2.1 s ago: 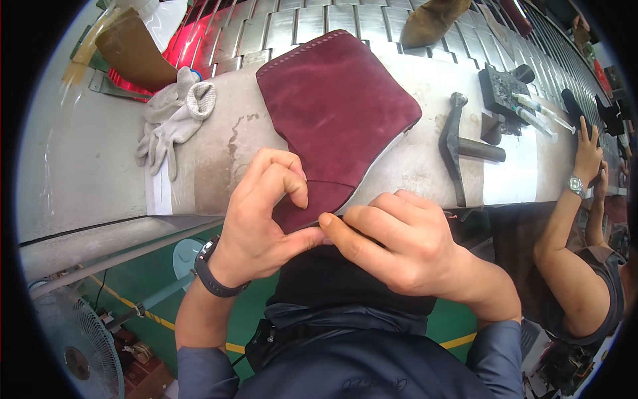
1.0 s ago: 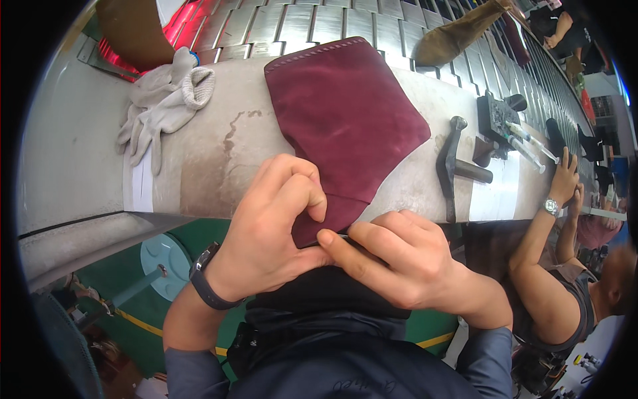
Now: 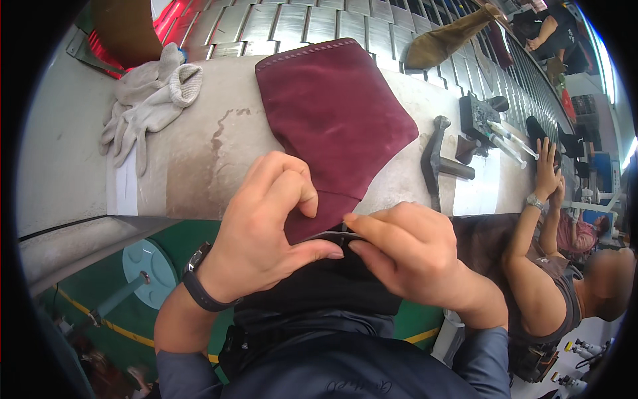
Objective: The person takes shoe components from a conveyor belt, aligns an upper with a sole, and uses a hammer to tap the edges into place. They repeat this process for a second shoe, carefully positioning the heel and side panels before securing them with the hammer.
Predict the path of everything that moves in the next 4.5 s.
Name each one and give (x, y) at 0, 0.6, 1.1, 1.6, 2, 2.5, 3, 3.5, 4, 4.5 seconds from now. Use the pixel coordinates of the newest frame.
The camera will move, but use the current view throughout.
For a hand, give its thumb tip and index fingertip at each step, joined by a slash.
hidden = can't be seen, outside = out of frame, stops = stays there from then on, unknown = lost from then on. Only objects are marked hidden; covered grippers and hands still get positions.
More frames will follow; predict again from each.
thin dark shoe sole: (344, 235) (343, 234) (342, 239) (336, 236) (357, 240) (343, 234) (357, 235) (339, 236) (338, 236) (351, 234)
left hand: (336, 251)/(303, 209) (327, 238)/(304, 208) (333, 246)/(305, 207) (335, 249)/(304, 210) (329, 244)/(294, 206) stops
right hand: (358, 244)/(359, 228) (352, 252)/(344, 230) (351, 247)/(346, 230) (355, 243)/(361, 237) (359, 254)/(362, 228) (360, 231)/(359, 235) (379, 204)/(379, 214) (372, 234)/(370, 231) (373, 237)/(381, 236) (386, 235)/(393, 228)

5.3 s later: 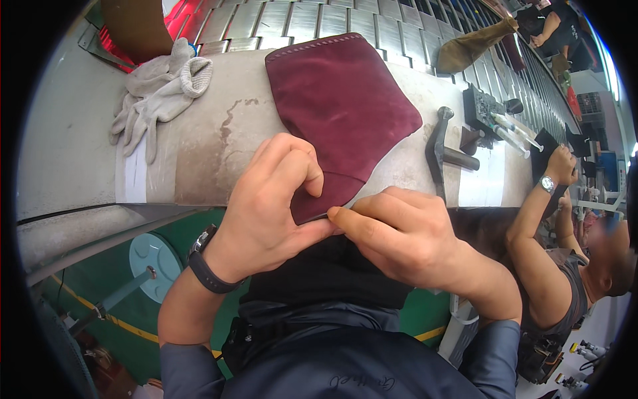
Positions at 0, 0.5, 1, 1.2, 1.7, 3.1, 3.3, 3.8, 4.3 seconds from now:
burgundy suede ankle boot: (340, 116) (341, 112) (349, 110) (348, 108) (350, 107) (326, 96) (326, 93) stops
thin dark shoe sole: (327, 215) (342, 210) (344, 202) (344, 203) (350, 196) (344, 205) (342, 195) (350, 205) (346, 167)
left hand: (332, 221)/(307, 187) (322, 213)/(307, 185) (323, 207)/(314, 188) (329, 219)/(314, 192) (331, 205)/(315, 195) (320, 213)/(270, 204) (311, 209)/(269, 198) (328, 223)/(285, 191) (325, 179)/(288, 175)
right hand: (357, 227)/(345, 212) (361, 217)/(362, 206) (360, 207)/(375, 195) (364, 206)/(383, 195) (363, 200)/(372, 189) (337, 211)/(339, 198) (337, 207)/(340, 190) (347, 201)/(351, 187) (367, 158)/(377, 149)

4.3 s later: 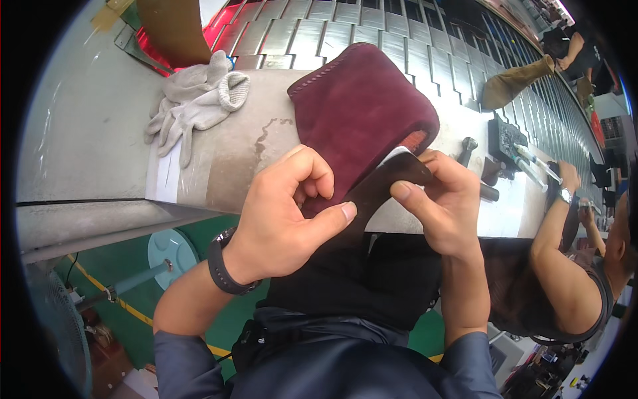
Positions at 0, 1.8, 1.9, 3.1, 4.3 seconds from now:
burgundy suede ankle boot: (359, 122) (360, 103) (359, 103) (359, 112) (365, 112)
thin dark shoe sole: (371, 195) (362, 199) (362, 199) (364, 211) hidden
left hand: (351, 204)/(318, 198) (361, 184)/(369, 168) (362, 183)/(370, 167) (344, 200)/(343, 184) (373, 212)/(358, 206)
right hand: (391, 188)/(401, 180) (377, 192)/(386, 181) (377, 191)/(386, 180) (378, 207)/(379, 199) (422, 196)/(432, 183)

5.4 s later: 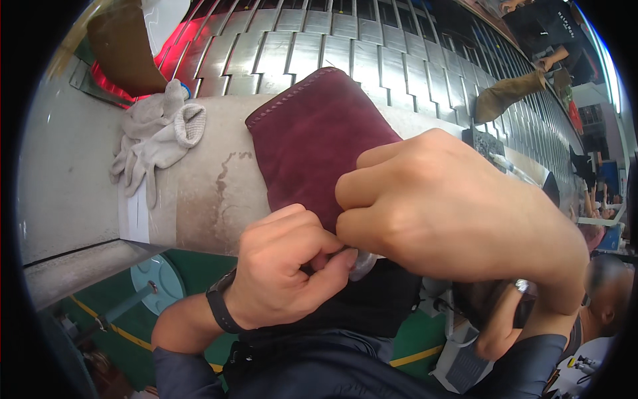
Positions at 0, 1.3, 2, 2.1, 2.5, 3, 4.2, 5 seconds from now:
burgundy suede ankle boot: (319, 155) (321, 158) (313, 149) (311, 149) (308, 148) (310, 149) (334, 181) (312, 192)
thin dark shoe sole: (362, 263) (358, 256) (360, 258) (359, 257) (360, 257) (359, 262) (316, 254) (316, 257)
left hand: (343, 252)/(334, 255) (345, 252)/(333, 254) (346, 249)/(339, 248) (344, 250)/(339, 248) (341, 253)/(338, 247) (343, 256)/(344, 245) (273, 266)/(298, 238) (333, 271)/(331, 265)
right hand: (384, 229)/(378, 218) (394, 240)/(390, 232) (366, 225)/(357, 224) (365, 225)/(356, 223) (372, 222)/(357, 215) (365, 237)/(355, 224) (339, 275)/(346, 256) (357, 263)/(347, 253)

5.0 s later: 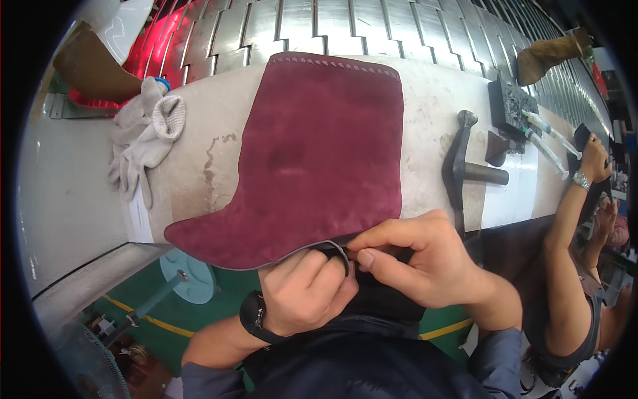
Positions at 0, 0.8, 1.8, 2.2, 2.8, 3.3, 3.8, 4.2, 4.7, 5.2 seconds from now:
burgundy suede ankle boot: (314, 170) (321, 178) (317, 176) (321, 171) (321, 171) (315, 166) (335, 156) (342, 151) (339, 146) (287, 117)
thin dark shoe sole: (321, 247) (338, 249) (344, 246) (346, 246) (347, 244) (317, 238) (339, 231) (351, 230) (328, 219) (349, 223)
left hand: (344, 261)/(340, 256) (357, 269)/(346, 269) (352, 263)/(339, 275) (354, 261)/(338, 274) (353, 263)/(345, 263) (317, 283)/(315, 283) (318, 230)/(315, 219) (322, 224)/(316, 224) (291, 219)/(280, 141) (325, 220)/(267, 134)
right hand: (369, 255)/(356, 243) (369, 250)/(373, 251) (382, 248)/(381, 250) (382, 242)/(375, 233) (384, 247)/(394, 246) (344, 246)/(352, 229) (349, 228)/(361, 227) (350, 229)/(360, 231) (352, 227)/(362, 217) (359, 191)/(380, 162)

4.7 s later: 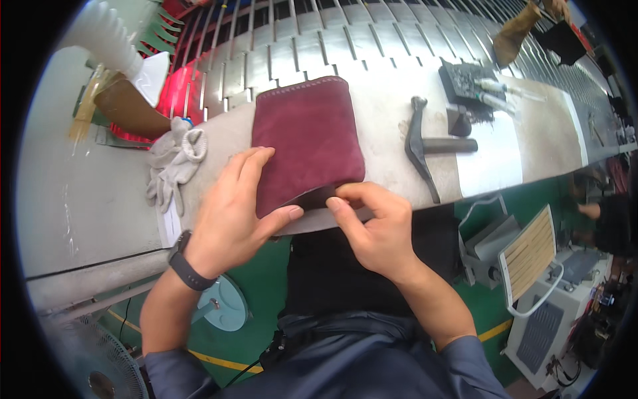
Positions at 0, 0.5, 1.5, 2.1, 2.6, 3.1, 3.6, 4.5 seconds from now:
burgundy suede ankle boot: (307, 145) (266, 129) (268, 171) (273, 174) (271, 174) (267, 178) (261, 176) (283, 179)
thin dark shoe sole: (309, 199) (316, 191) (315, 192) (310, 206) (307, 207) (314, 198) (297, 210) (328, 202)
left hand: (284, 206)/(267, 148) (298, 191)/(258, 144) (301, 228)/(230, 174) (301, 230)/(245, 188) (298, 224)/(252, 197) (297, 216)/(256, 194) (294, 213)/(254, 191) (307, 223)/(264, 202)
right hand: (327, 202)/(334, 194) (317, 166)/(328, 144) (343, 198)/(332, 145) (315, 210)/(330, 192) (314, 210)/(333, 197) (309, 198)/(329, 180) (304, 194)/(326, 166) (354, 195)/(344, 132)

